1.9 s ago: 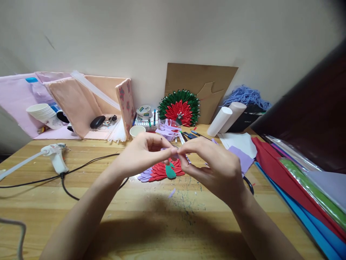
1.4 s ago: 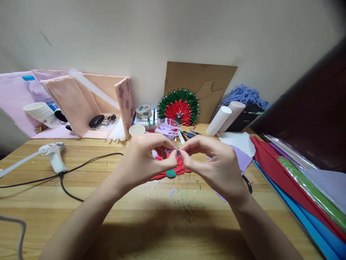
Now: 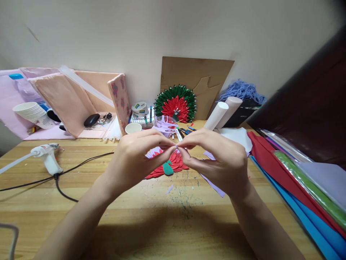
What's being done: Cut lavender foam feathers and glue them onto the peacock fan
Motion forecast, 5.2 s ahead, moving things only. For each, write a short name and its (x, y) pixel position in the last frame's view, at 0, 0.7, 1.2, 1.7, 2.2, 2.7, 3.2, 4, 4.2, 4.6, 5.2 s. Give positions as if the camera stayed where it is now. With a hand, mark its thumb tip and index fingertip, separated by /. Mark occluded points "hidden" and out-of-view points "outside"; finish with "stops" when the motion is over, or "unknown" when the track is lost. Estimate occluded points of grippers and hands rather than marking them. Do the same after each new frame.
lavender foam feather: (177, 147) (171, 147) (165, 144) (174, 147) (181, 143) (181, 149) (180, 151) (177, 155) (175, 154) (179, 152) (183, 151)
left hand: (172, 150)/(177, 148) (174, 152)/(178, 149) (176, 149)/(176, 153) (174, 150)/(176, 152) (171, 150)/(185, 138) (173, 156)/(183, 149) (172, 157)/(176, 158) (177, 153)/(171, 168) (176, 152)/(170, 165) (177, 158)/(179, 161) (177, 158)/(187, 154)
right hand: (185, 149)/(177, 150) (187, 147)/(182, 151) (182, 154)/(176, 153) (182, 150)/(180, 149) (183, 148)/(185, 150) (182, 151)/(184, 155) (187, 154)/(181, 147) (182, 164)/(176, 163) (181, 158)/(176, 154) (180, 157)/(180, 155) (187, 155)/(184, 153)

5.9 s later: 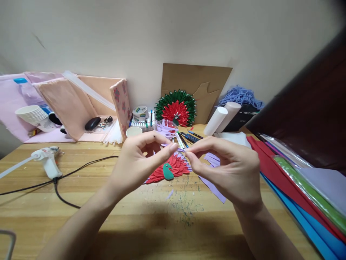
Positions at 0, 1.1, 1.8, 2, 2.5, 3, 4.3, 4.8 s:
lavender foam feather: (178, 149) (172, 143) (175, 143) (176, 143) (176, 145) (177, 142) (171, 140) (171, 142)
left hand: (175, 147)/(173, 150) (176, 146)/(174, 144) (178, 147)/(177, 137) (178, 146)/(175, 142) (180, 147)/(176, 150) (181, 149)/(180, 151) (174, 141)/(174, 137) (175, 142)/(176, 138)
right hand: (190, 155)/(189, 156) (178, 154)/(178, 153) (178, 148)/(180, 150) (179, 146)/(181, 148) (178, 149)/(180, 148) (181, 144)/(183, 141) (183, 151)/(180, 149) (184, 151)/(184, 148)

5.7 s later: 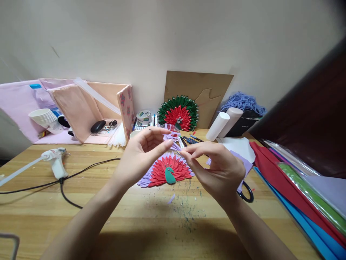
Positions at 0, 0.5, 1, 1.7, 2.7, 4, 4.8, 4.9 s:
lavender foam feather: (174, 147) (167, 159) (165, 153) (36, 202) (22, 207) (25, 206) (23, 208) (19, 208)
white hot glue gun: (56, 160) (56, 160) (56, 160) (56, 160) (47, 190) stops
left hand: (173, 141)/(172, 134) (168, 146)/(162, 178) (160, 152)/(156, 168) (29, 202)/(41, 212) (11, 211)/(29, 211) (17, 209)/(33, 209) (14, 210)/(30, 211) (10, 211)/(27, 212)
right hand: (186, 156)/(191, 159) (183, 183)/(182, 192) (182, 167)/(183, 170) (74, 174)/(82, 169) (48, 204)/(55, 205) (53, 207)/(58, 211) (53, 205)/(59, 209) (54, 203)/(58, 207)

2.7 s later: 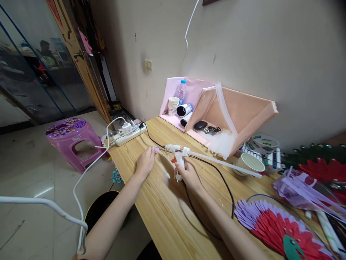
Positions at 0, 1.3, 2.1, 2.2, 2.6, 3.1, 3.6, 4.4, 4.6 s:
lavender foam feather: (156, 149) (157, 150) (157, 151) (156, 149) (156, 149) (199, 166) (330, 225) (304, 226) (306, 226)
white hot glue gun: (178, 153) (178, 156) (178, 155) (179, 154) (176, 139) stops
left hand: (154, 149)/(156, 154) (156, 149)/(157, 154) (156, 149)/(157, 154) (155, 148)/(156, 154) (156, 146)/(157, 154) (198, 165)/(196, 174) (324, 217)/(302, 227) (295, 218)/(278, 229) (298, 219)/(280, 230)
right hand: (176, 162)/(174, 164) (175, 165)/(174, 170) (175, 164)/(175, 169) (176, 163)/(174, 167) (173, 147)/(173, 147) (211, 179)/(211, 171) outside (327, 242)/(324, 234) (327, 242)/(327, 237)

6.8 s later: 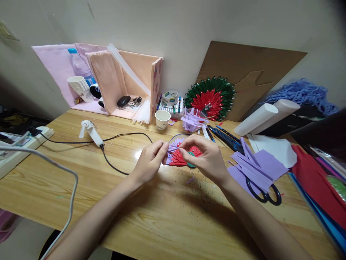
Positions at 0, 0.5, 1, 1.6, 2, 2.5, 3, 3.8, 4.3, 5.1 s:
lavender foam feather: (172, 149) (169, 152) (168, 153) (166, 153) (166, 154) (165, 154) (165, 153) (171, 146) (172, 151) (173, 151)
left hand: (168, 145)/(167, 158) (176, 157)/(175, 147) (175, 155)/(173, 150) stops
right hand: (182, 150)/(181, 151) (182, 150)/(181, 151) (180, 152)/(179, 152) (179, 153)/(180, 153) (179, 154)/(179, 154) (178, 154)/(178, 154) (178, 153)/(178, 153) (182, 147)/(179, 142) (179, 152)/(175, 152) (181, 153)/(177, 154)

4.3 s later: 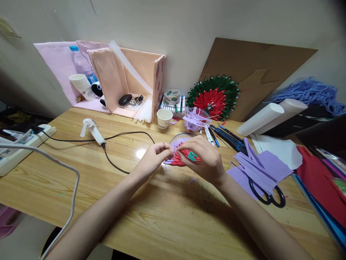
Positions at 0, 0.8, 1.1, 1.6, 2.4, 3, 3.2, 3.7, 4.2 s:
left hand: (176, 150)/(175, 154) (175, 150)/(173, 156) (169, 141)/(166, 146) (168, 141)/(165, 145) (170, 144)/(168, 148) (173, 145)/(170, 149) (174, 146)/(172, 151) (171, 144)/(168, 143) (172, 148)/(175, 147)
right hand: (181, 152)/(177, 152) (183, 153)/(180, 154) (186, 148)/(182, 149) (185, 148)/(183, 146) (183, 149)/(181, 149) stops

